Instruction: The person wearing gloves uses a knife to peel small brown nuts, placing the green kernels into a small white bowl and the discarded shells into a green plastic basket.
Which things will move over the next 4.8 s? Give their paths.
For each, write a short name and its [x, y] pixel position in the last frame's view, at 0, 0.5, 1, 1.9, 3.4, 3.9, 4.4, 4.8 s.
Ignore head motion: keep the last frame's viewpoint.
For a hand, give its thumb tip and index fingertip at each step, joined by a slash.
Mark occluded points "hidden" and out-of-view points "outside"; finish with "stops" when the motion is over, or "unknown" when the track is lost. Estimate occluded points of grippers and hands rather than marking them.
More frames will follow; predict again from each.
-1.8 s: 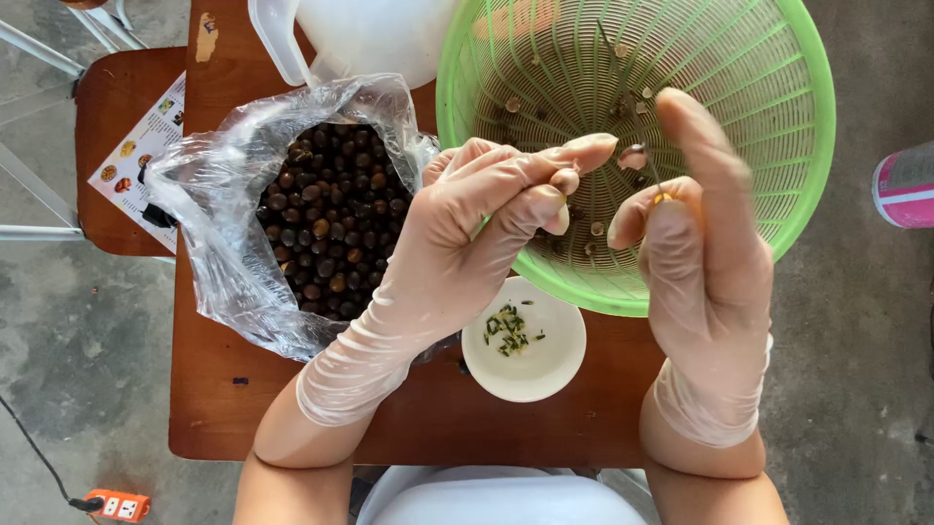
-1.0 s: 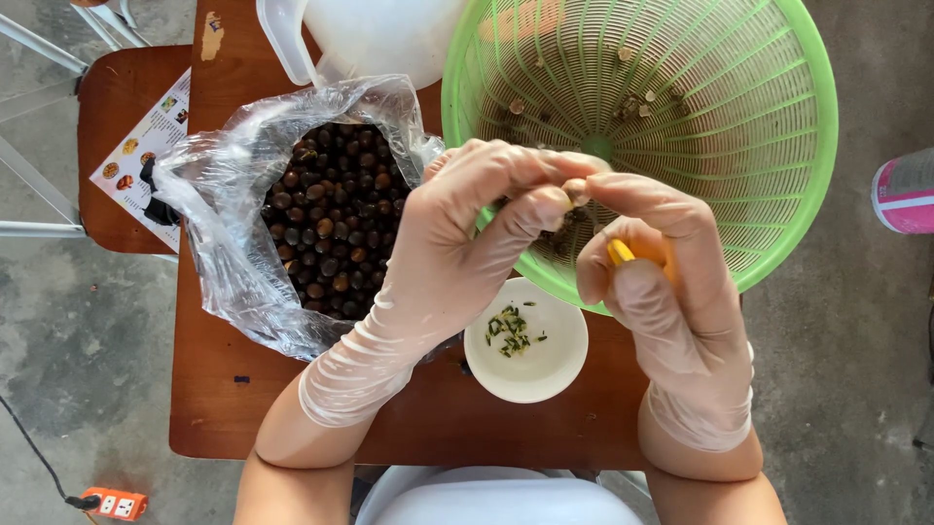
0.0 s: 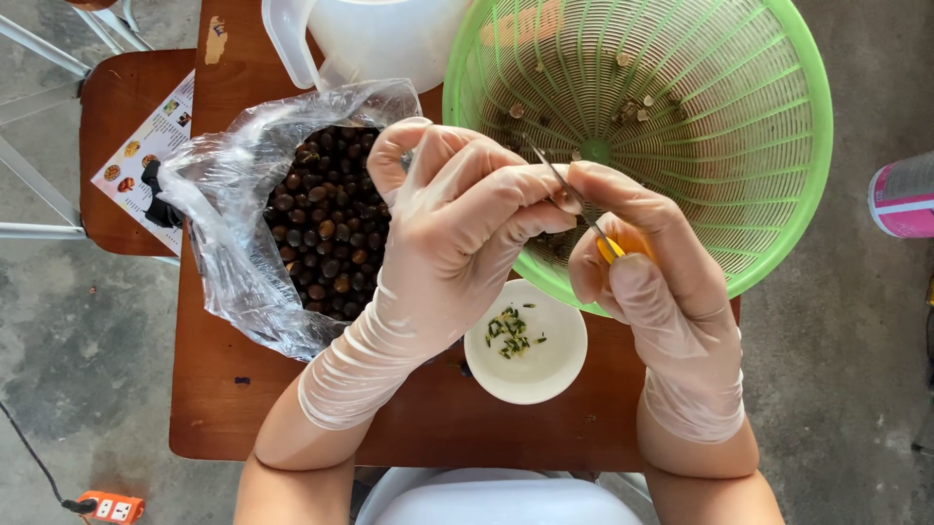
small knife with yellow handle: [600, 236] [593, 240] [593, 238] [592, 230] [624, 219] [610, 219] [627, 272] [637, 304]
small brown nut with pale kernel: [568, 201] [564, 205] [568, 206] [566, 196] [585, 194] [590, 186] [406, 49] [427, 128]
left hand: [568, 220]/[560, 190] [542, 219]/[546, 197] [573, 226]/[559, 193] [569, 226]/[563, 223] [574, 222]/[591, 174] [574, 216]/[583, 178] [402, 101]/[426, 47] [423, 169]/[456, 123]
right hand: [637, 271]/[596, 178] [616, 273]/[583, 188] [618, 278]/[588, 206] [608, 262]/[592, 208] [651, 242]/[623, 194] [623, 262]/[620, 156] unknown

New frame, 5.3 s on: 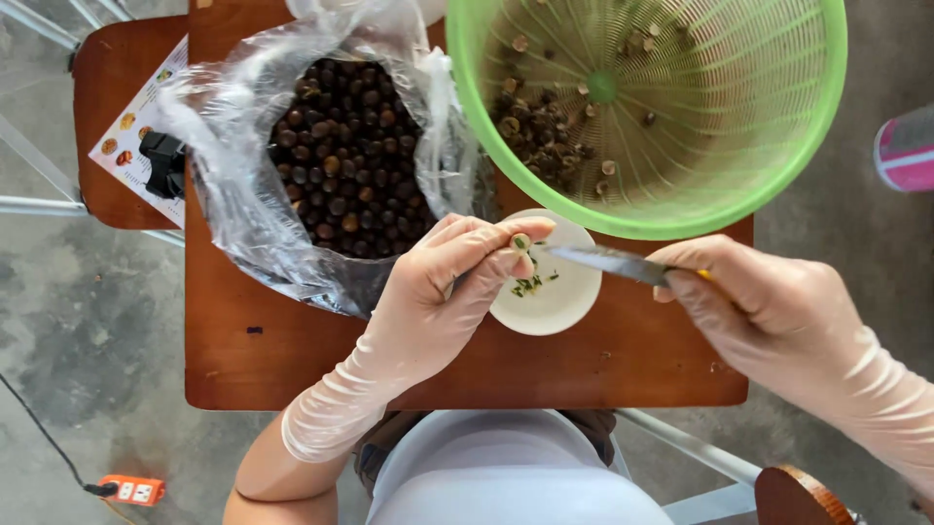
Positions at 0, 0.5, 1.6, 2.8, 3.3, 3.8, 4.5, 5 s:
small knife with yellow handle: [664, 274] [653, 276] [657, 262] [629, 277] [627, 274] [648, 96] [622, 140] [608, 110]
small brown nut with pale kernel: [521, 242] [529, 252] [550, 262] [506, 217] hidden hidden hidden hidden
left hand: [518, 260]/[539, 226] [527, 268]/[541, 251] [548, 266]/[567, 255] [502, 235]/[507, 208] [400, 6]/[374, 29] [335, 29]/[327, 45] [392, 126]/[357, 114] [403, 128]/[387, 112]
right hand: [677, 292]/[664, 256] [648, 295]/[647, 262] [666, 254]/[657, 235] [660, 280]/[624, 254] [667, 295]/[624, 243] [634, 127]/[611, 60] [605, 163]/[589, 89] [613, 131]/[592, 70]

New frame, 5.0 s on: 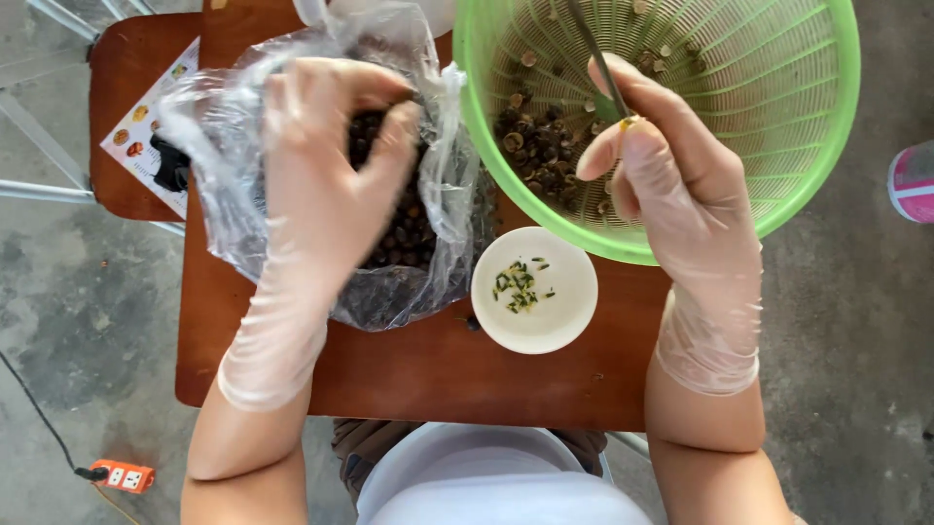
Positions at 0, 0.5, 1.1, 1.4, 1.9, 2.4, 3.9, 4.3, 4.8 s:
small knife with yellow handle: [625, 117] [636, 149] [631, 177] [625, 168] [630, 153] [627, 170] [639, 178] [635, 177] [635, 163]
small brown nut with pale kernel: [412, 99] [613, 100] [609, 132] [604, 127] [605, 127] [608, 129] [608, 141] stops
left hand: [415, 122]/[400, 105] [593, 122]/[578, 109] [619, 155]/[587, 122] [618, 143]/[589, 115] [608, 146]/[589, 129] [613, 147]/[597, 128] [613, 163]/[610, 139] [613, 158]/[605, 132] [617, 154]/[610, 131]
right hand: [629, 138]/[611, 74] [644, 180]/[634, 95] [653, 216]/[627, 127] [640, 196]/[625, 127] [657, 174]/[639, 151] [633, 202]/[636, 135] [666, 199]/[629, 144] [660, 203]/[619, 148] [662, 183]/[632, 147]

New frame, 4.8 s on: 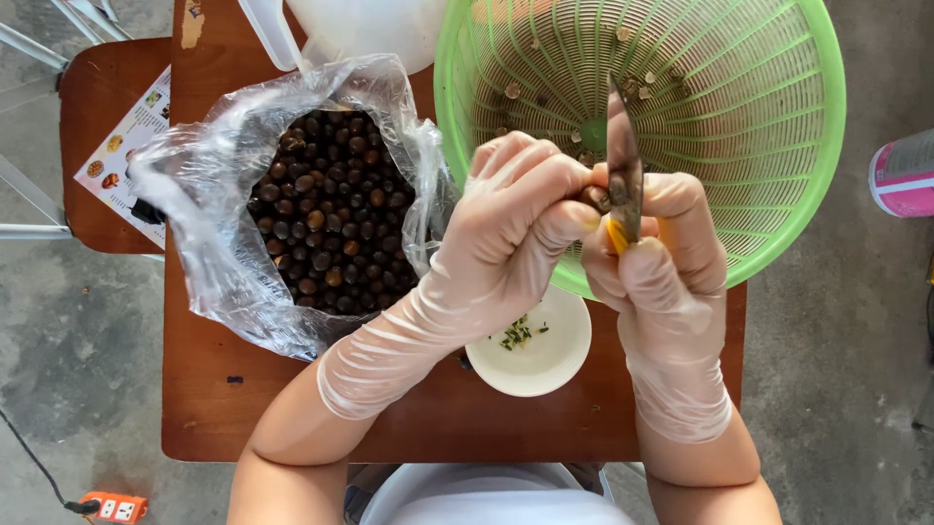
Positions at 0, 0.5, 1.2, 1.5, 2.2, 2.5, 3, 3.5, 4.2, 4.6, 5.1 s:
small brown nut with pale kernel: [595, 198] [591, 181] [595, 182] [602, 183] [586, 180] [591, 182] [589, 193] [585, 194] [580, 178] stops
left hand: [602, 222]/[595, 189] [602, 207]/[577, 172] [598, 200]/[581, 171] [605, 206]/[579, 176] [597, 204]/[575, 167] [602, 204]/[574, 174] [613, 227]/[582, 182] [596, 220]/[579, 188] [589, 195]/[566, 173] [591, 220]/[570, 184] [590, 206]/[565, 179]
right hand: [650, 249]/[617, 201] [634, 250]/[609, 173] [641, 234]/[611, 183] [659, 232]/[624, 195] [635, 252]/[613, 169] [644, 235]/[623, 188] [647, 254]/[617, 184] [665, 239]/[625, 200] [623, 242]/[605, 170] [644, 235]/[616, 187] [624, 250]/[604, 162]

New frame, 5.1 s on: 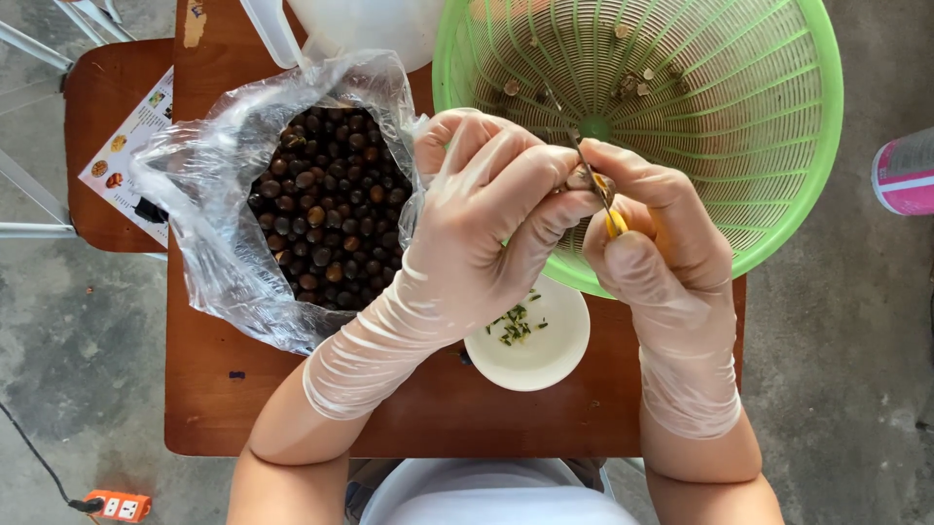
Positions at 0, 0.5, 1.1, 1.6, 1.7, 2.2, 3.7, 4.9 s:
small knife with yellow handle: [609, 211] [606, 199] [640, 192] [618, 207] [628, 211] [646, 179] [633, 204] [618, 201]
left hand: [592, 202]/[567, 174] [586, 188]/[573, 165] [598, 200]/[599, 159] [590, 196]/[570, 178] [596, 200]/[575, 179] [593, 190]/[577, 174] [584, 186]/[571, 167] [600, 202]/[577, 187]
right hand: [625, 245]/[605, 158] [626, 221]/[594, 156] [661, 201]/[618, 174] [641, 231]/[609, 180] [659, 224]/[614, 187] [671, 191]/[646, 128] [666, 235]/[632, 152] [624, 233]/[611, 167]

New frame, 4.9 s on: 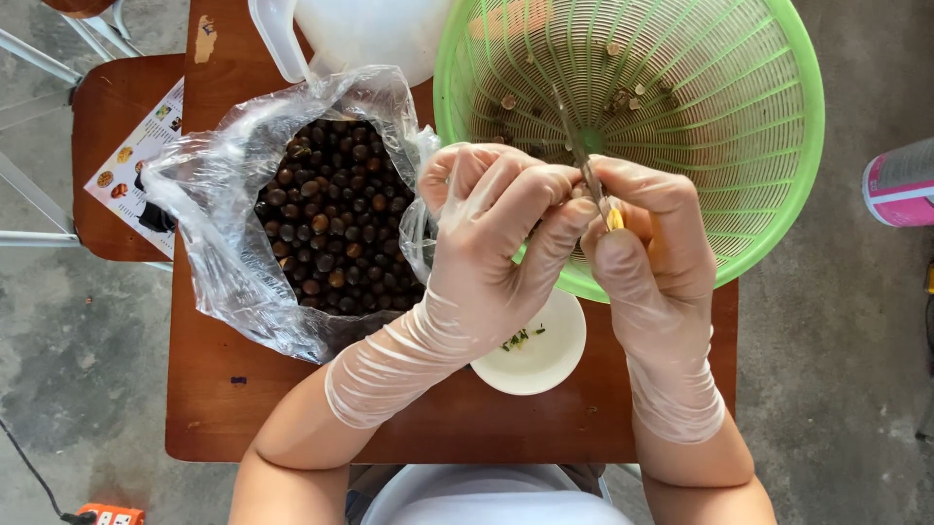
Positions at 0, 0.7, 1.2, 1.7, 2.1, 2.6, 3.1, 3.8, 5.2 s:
small knife with yellow handle: [609, 210] [614, 214] [612, 221] [615, 237] [615, 221] [612, 219] [612, 217] [635, 203] [622, 195]
small brown nut with pale kernel: [585, 194] [589, 198] [585, 208] [587, 212] [584, 204] [587, 199] [587, 195] [591, 191] [573, 172]
left hand: [591, 211]/[569, 196] [592, 217]/[575, 191] [582, 219]/[576, 198] [559, 230]/[569, 201] [569, 221]/[568, 201] [579, 224]/[561, 212] [582, 217]/[576, 202] [584, 209]/[588, 177] [566, 190]/[584, 159]
right hand: [614, 240]/[601, 177] [642, 227]/[620, 217] [646, 236]/[602, 191] [645, 255]/[608, 201] [637, 239]/[612, 195] [621, 256]/[621, 208] [622, 252]/[619, 202] [642, 244]/[645, 189] [640, 218]/[639, 137]

